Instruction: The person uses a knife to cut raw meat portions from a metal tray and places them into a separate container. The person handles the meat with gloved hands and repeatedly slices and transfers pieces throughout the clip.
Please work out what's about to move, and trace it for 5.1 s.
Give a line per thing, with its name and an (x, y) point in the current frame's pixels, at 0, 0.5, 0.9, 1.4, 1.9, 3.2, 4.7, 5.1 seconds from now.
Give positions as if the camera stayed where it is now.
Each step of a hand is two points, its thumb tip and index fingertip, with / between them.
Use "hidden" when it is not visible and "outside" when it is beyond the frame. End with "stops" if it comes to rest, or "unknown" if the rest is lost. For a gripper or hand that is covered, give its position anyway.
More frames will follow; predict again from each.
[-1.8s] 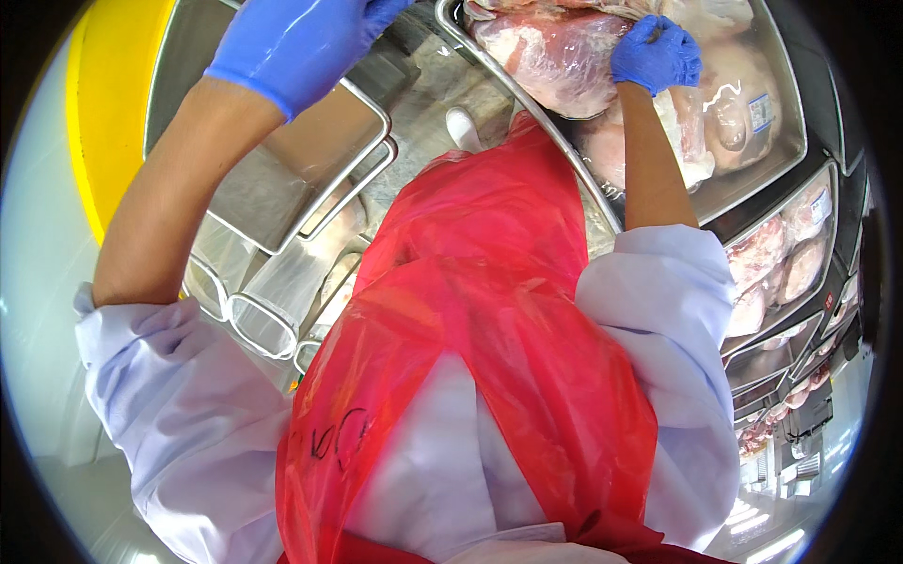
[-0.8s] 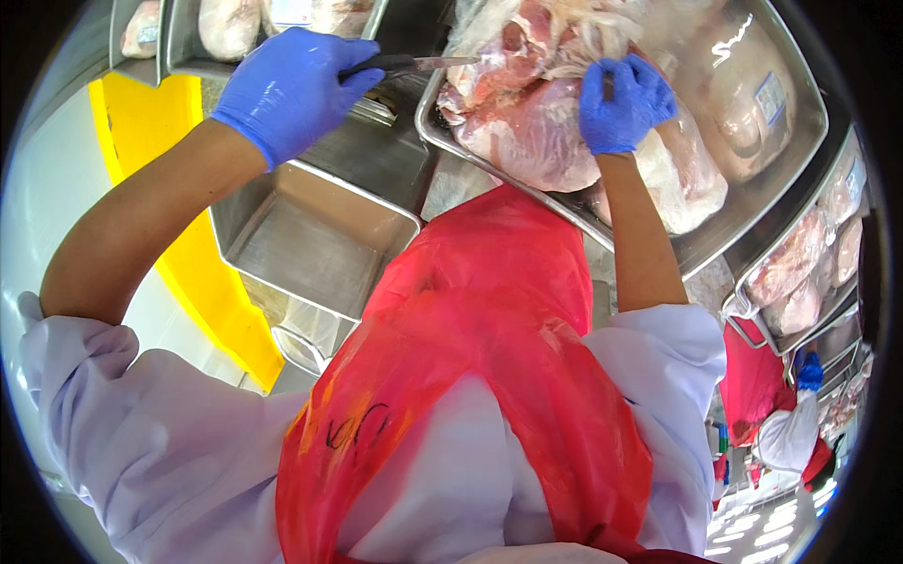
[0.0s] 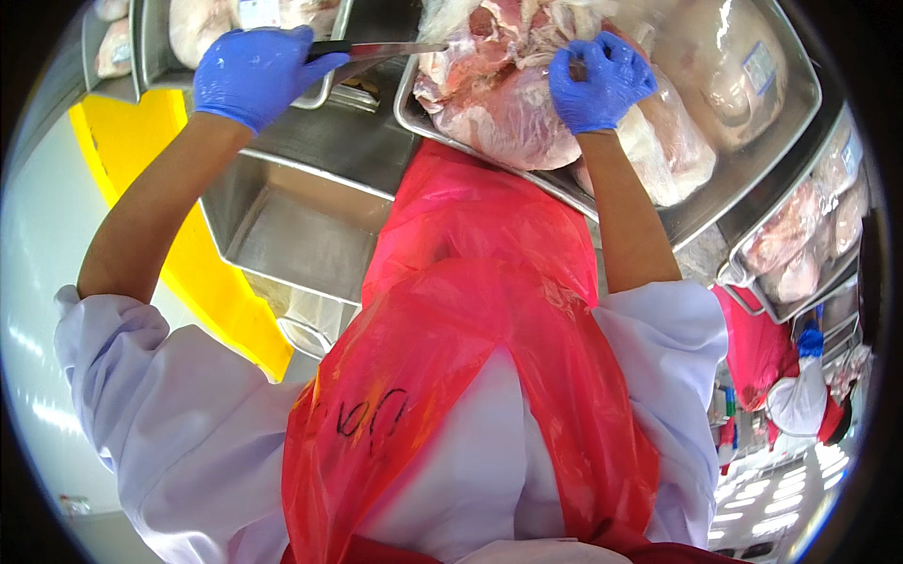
black-handled butcher knife: (375, 49) (369, 26) (375, 10) (295, 127) (351, 83) (364, 61) (371, 205) (427, 199)
left hand: (333, 61)/(289, 51) (324, 12)/outside outside (243, 157)/(239, 122) (299, 105)/(281, 82) (326, 63)/(296, 41) (342, 261)/(331, 249) (410, 243)/(399, 218)
right hand: (558, 51)/(565, 49) (567, 70)/(576, 67) (574, 64)/(584, 61) (572, 46)/(587, 41) (571, 47)/(580, 46) (563, 54)/(573, 53) (567, 43)/(578, 28) (509, 36)/(495, 14)

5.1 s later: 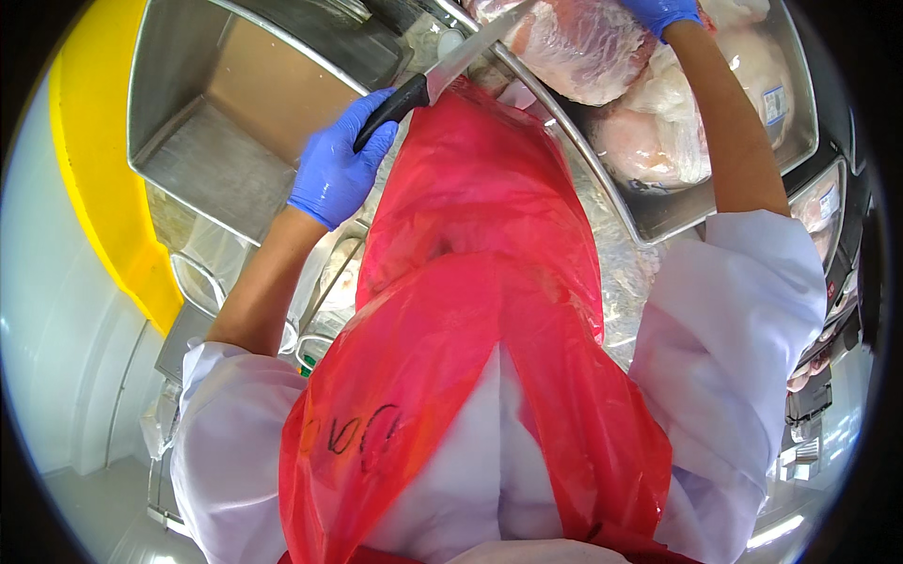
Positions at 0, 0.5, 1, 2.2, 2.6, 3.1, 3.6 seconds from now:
black-handled butcher knife: (442, 75) (460, 66) (476, 62) (470, 31) (460, 41) (481, 34) hidden
left hand: (395, 126)/(388, 92) (412, 128)/(408, 88) (435, 116)/(428, 77) (431, 76)/(435, 28) (417, 97)/(430, 44) (463, 97)/(467, 47) outside

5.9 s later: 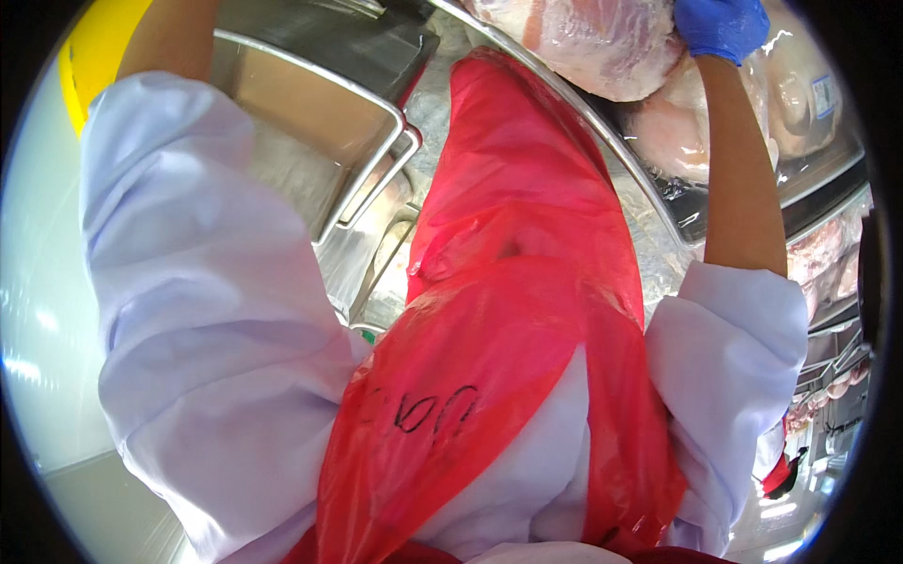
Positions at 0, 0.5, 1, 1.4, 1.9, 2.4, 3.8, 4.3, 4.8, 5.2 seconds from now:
black-handled butcher knife: hidden (360, 16) (454, 16) (466, 16) (465, 18) (477, 27) hidden hidden (484, 24) (483, 15)
left hand: outside (306, 52)/(324, 6) (414, 58)/(426, 9) (436, 81)/(435, 27) (446, 76)/(446, 13) (465, 84)/(460, 39) (447, 11)/outside outside (462, 67)/(455, 19) (476, 65)/(464, 25)

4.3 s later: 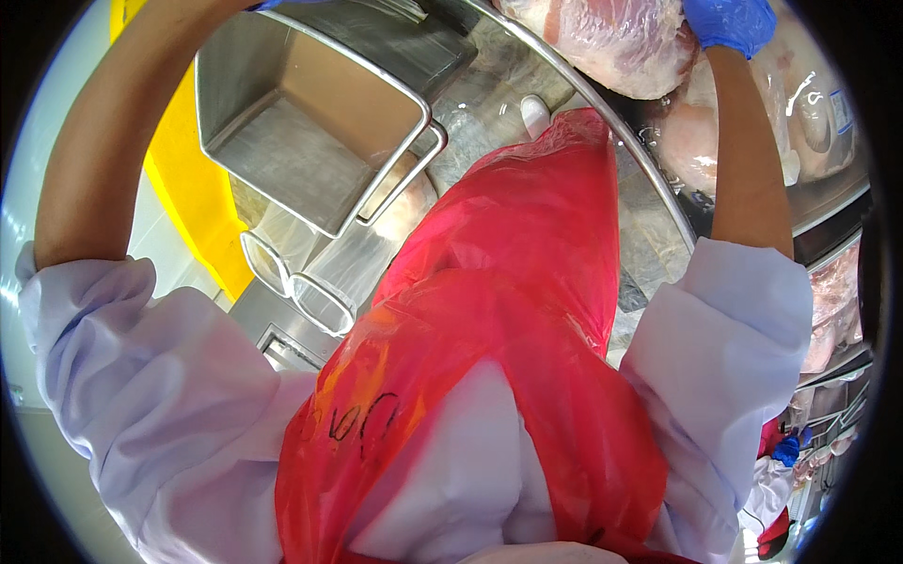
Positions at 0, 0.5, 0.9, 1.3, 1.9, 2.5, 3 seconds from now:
black-handled butcher knife: hidden (501, 19) (506, 16) (455, 71) (623, 28) (708, 148) (685, 131)
left hand: outside (477, 57)/(475, 14) (497, 64)/(488, 24) (441, 133)/(424, 103) (592, 126)/(572, 65) outside outside

